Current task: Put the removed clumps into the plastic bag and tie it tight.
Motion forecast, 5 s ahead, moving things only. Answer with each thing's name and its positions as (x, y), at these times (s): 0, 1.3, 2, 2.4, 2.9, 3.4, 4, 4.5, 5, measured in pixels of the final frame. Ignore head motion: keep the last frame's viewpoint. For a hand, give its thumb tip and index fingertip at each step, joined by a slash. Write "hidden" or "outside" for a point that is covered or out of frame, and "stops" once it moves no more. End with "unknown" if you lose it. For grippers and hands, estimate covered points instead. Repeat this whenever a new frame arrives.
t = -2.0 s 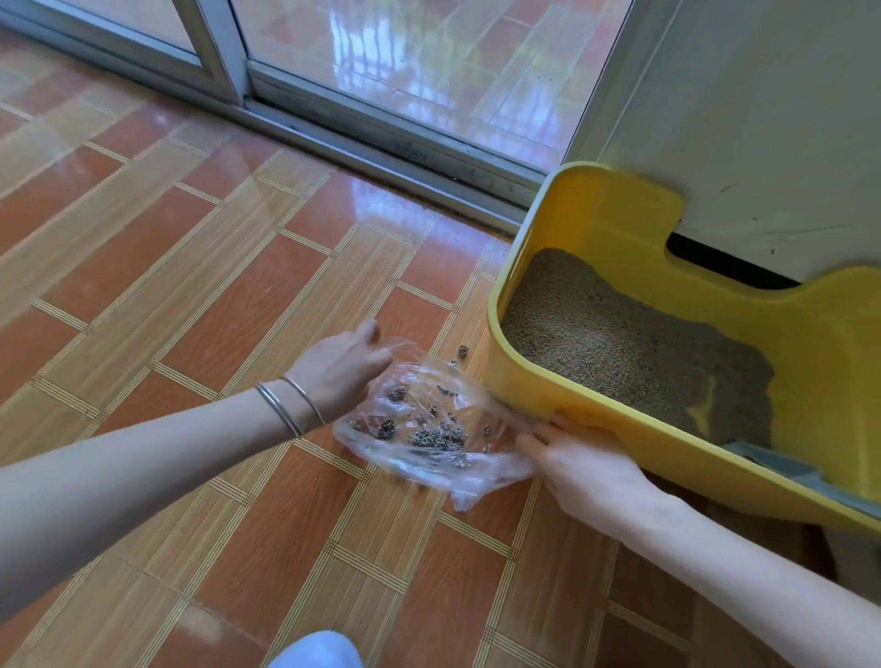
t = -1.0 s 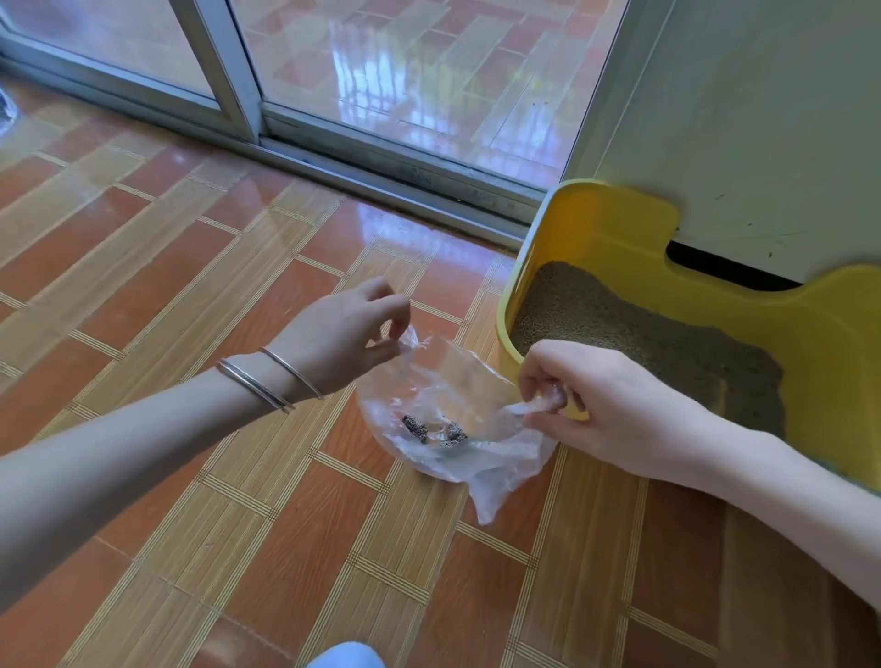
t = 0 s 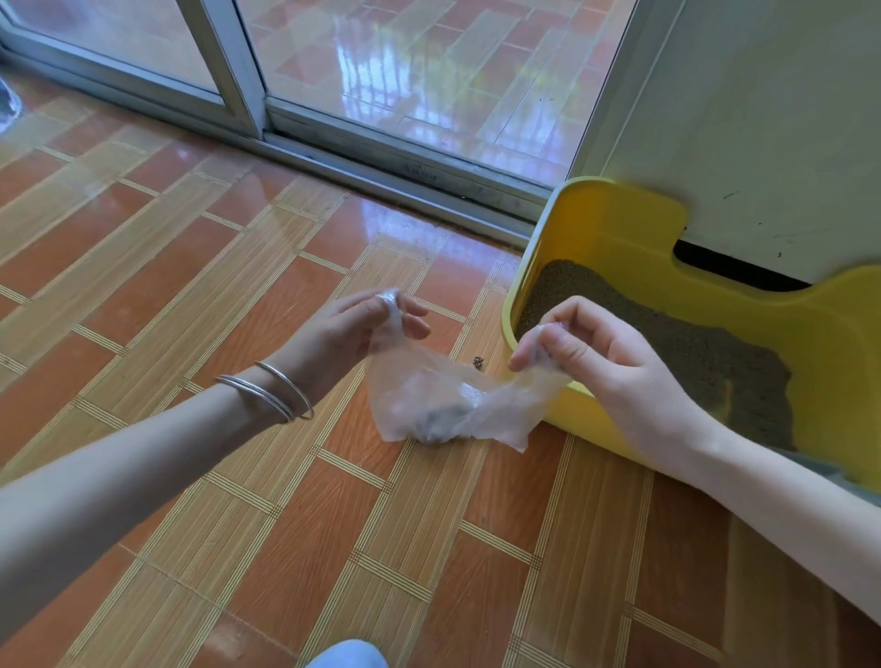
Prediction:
small clear plastic bag of litter clumps: (454, 402) (468, 457) (456, 466) (449, 472) (457, 453) (453, 452) (475, 477) (477, 478) (484, 478)
left hand: (405, 306)/(429, 322) (477, 363)/(486, 367) (481, 384)/(469, 383) (487, 377)/(471, 384) (473, 408)/(473, 391) (469, 419)/(471, 412) (485, 432)/(493, 435) (411, 425)/(389, 428) (393, 431)/(382, 432)
right hand: (545, 331)/(532, 345) (504, 378)/(504, 369) (480, 422)/(480, 397) (464, 452)/(472, 419) (512, 388)/(507, 409) (490, 419)/(527, 418) (501, 402)/(528, 409) (563, 479)/(587, 481) (600, 476)/(615, 487)

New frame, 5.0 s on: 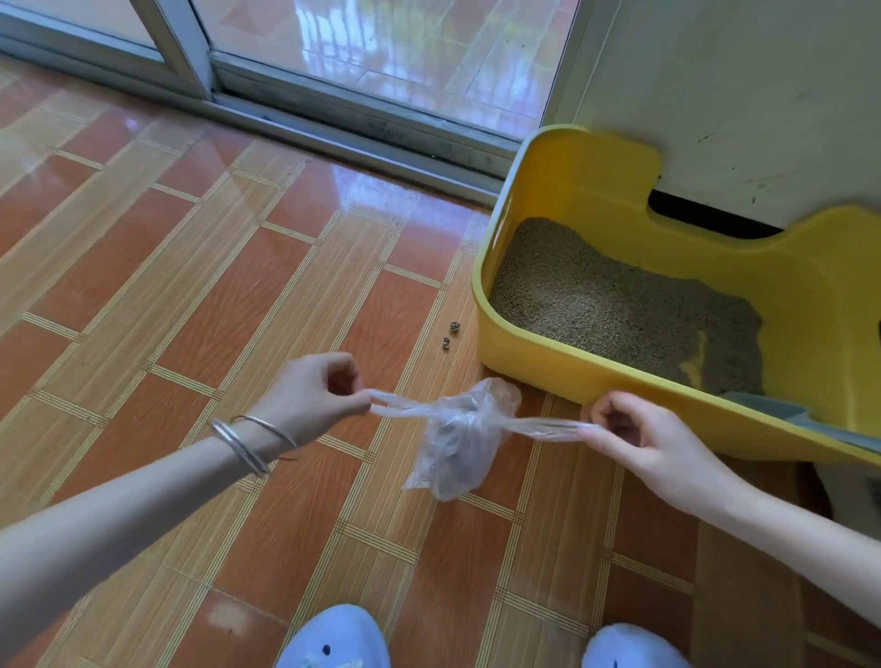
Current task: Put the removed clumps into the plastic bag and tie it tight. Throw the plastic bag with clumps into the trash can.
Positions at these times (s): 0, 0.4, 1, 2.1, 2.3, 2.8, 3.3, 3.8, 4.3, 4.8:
small clear plastic bag of litter clumps: (463, 439) (475, 426) (480, 448) (480, 433) (475, 412) hidden hidden hidden hidden hidden
left hand: (369, 399)/(358, 401) (475, 374)/(446, 370) (480, 417)/(470, 398) (413, 382)/(401, 355) (388, 373)/(375, 343) unknown
right hand: (577, 430)/(592, 440) (535, 416)/(560, 423) (518, 412)/(522, 396) (560, 375)/(536, 360) (541, 356)/(515, 345) outside unknown

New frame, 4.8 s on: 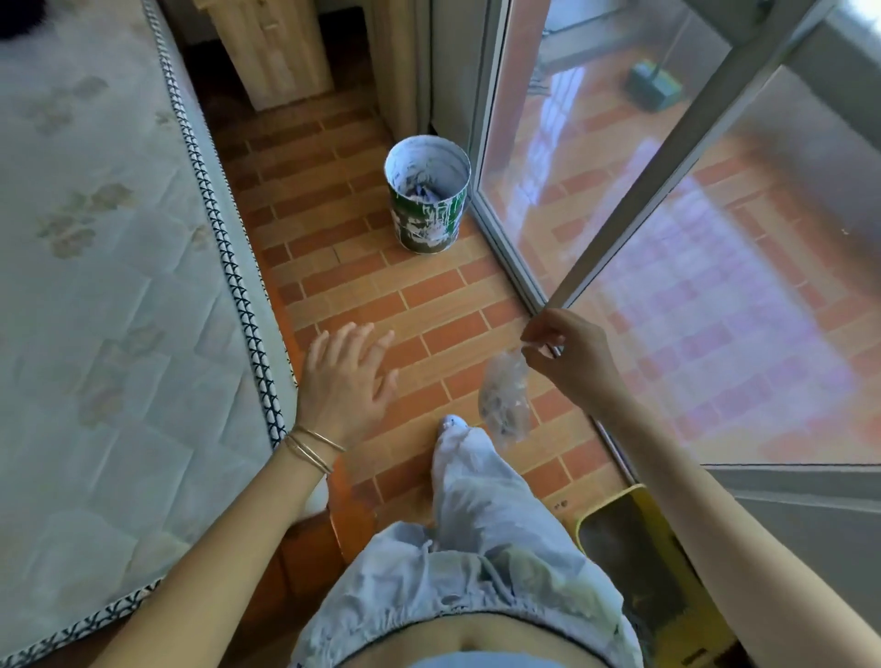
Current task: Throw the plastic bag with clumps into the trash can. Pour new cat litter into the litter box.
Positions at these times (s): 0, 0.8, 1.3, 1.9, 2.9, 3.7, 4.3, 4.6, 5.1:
small clear plastic bag of litter clumps: (504, 397) (460, 254) (423, 195) (443, 193) (433, 176) (413, 182) stops
left hand: (391, 371)/(383, 343) (355, 152)/(350, 145) (307, 48)/(311, 47) (325, 6)/(327, 11) outside/(353, 5) outside outside (418, 29)/(444, 42) (416, 142)/(444, 154)
right hand: (530, 351)/(526, 342) (444, 126)/(438, 115) (389, 52)/(385, 40) (405, 8)/outside (411, 23)/(416, 21) outside (420, 14)/(452, 19) (413, 77)/(448, 69) (412, 187)/(451, 178)

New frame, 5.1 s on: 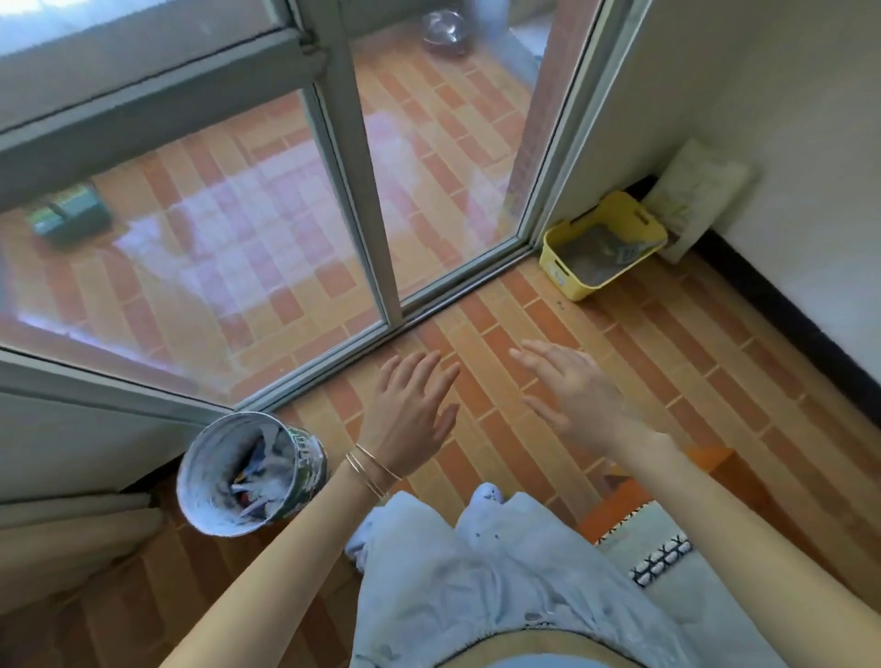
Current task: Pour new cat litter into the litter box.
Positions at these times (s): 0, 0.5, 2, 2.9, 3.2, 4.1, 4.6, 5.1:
white and yellow cat litter bag: (695, 197) (695, 197) (695, 197) (695, 197) (695, 197) (696, 190) (721, 192) (707, 206)
left hand: (453, 404)/(448, 372) (562, 334)/(560, 311) (832, 184)/(819, 179) (798, 102)/(787, 102) (760, 148)/(752, 147) (740, 189)/(733, 182) (730, 183)/(721, 173) (725, 189)/(704, 176)
right hand: (524, 397)/(514, 350) (633, 345)/(631, 304) outside/(879, 164) (839, 111)/(832, 95) (789, 143)/(789, 128) (751, 181)/(747, 174) (742, 157)/(743, 155) (723, 155)/(722, 156)

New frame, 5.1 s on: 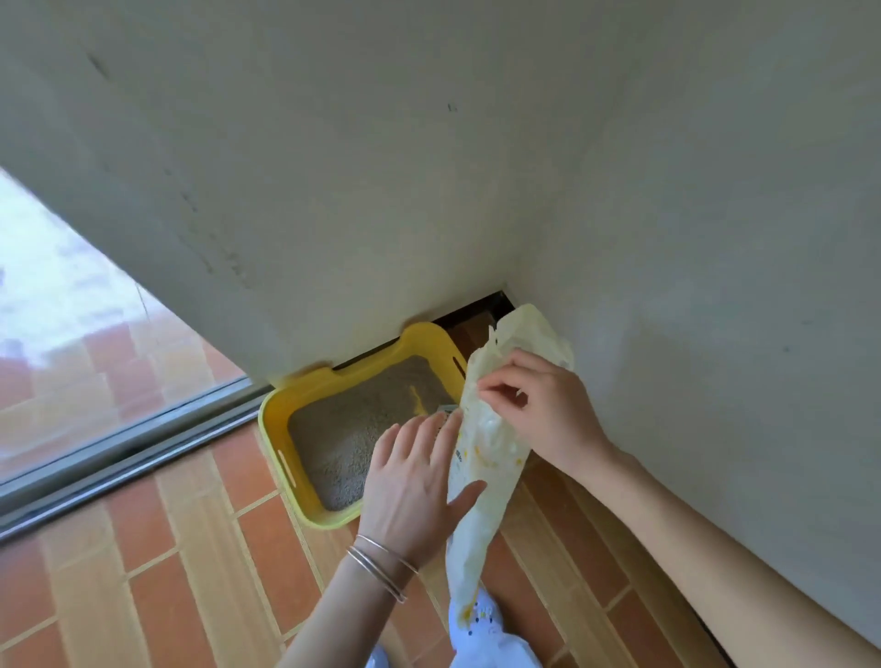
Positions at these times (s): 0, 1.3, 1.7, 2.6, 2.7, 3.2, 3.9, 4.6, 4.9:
white and yellow cat litter bag: (493, 448) (396, 461) (410, 459) (390, 498) (394, 493) (380, 468) (380, 484) (378, 489) (389, 474)
left hand: (483, 479)/(455, 416) (350, 531)/(342, 520) (374, 504)/(369, 510) outside/(399, 625) outside/(400, 626) outside/(398, 643) (391, 631)/(382, 616) outside/(369, 637) (374, 625)/(358, 605)
right hand: (481, 388)/(478, 390) (386, 613)/(399, 539) (377, 627)/(396, 570) (401, 572)/(403, 553) (398, 567)/(399, 555) (380, 566)/(382, 539) outside (389, 635)/(393, 620) (390, 546)/(393, 537)

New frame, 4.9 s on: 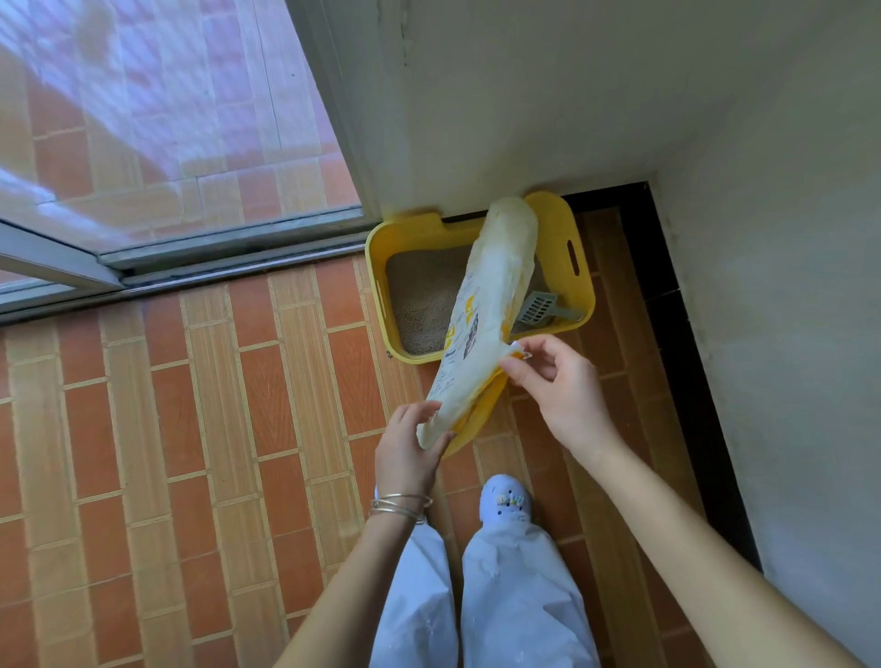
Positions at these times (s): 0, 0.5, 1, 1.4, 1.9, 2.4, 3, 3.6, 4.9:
white and yellow cat litter bag: (485, 324) (498, 308) (501, 289) (508, 282) (505, 299) (526, 296) (525, 285) (516, 296) (557, 333)
left hand: (452, 432)/(442, 412) (492, 405)/(470, 368) (483, 375)/(465, 329) (469, 334)/(468, 302) (483, 326)/(495, 298) (499, 302)/(514, 284) (458, 311)/(447, 218) (524, 306)/(528, 277) (516, 310)/(512, 282)
right hand: (500, 360)/(507, 352) (542, 295)/(539, 285) (560, 242)/(554, 241) (596, 241)/(589, 242) (536, 324)/(525, 271) (547, 312)/(547, 285) (607, 309)/(611, 288) (583, 335)/(606, 246) (657, 330)/(662, 298)

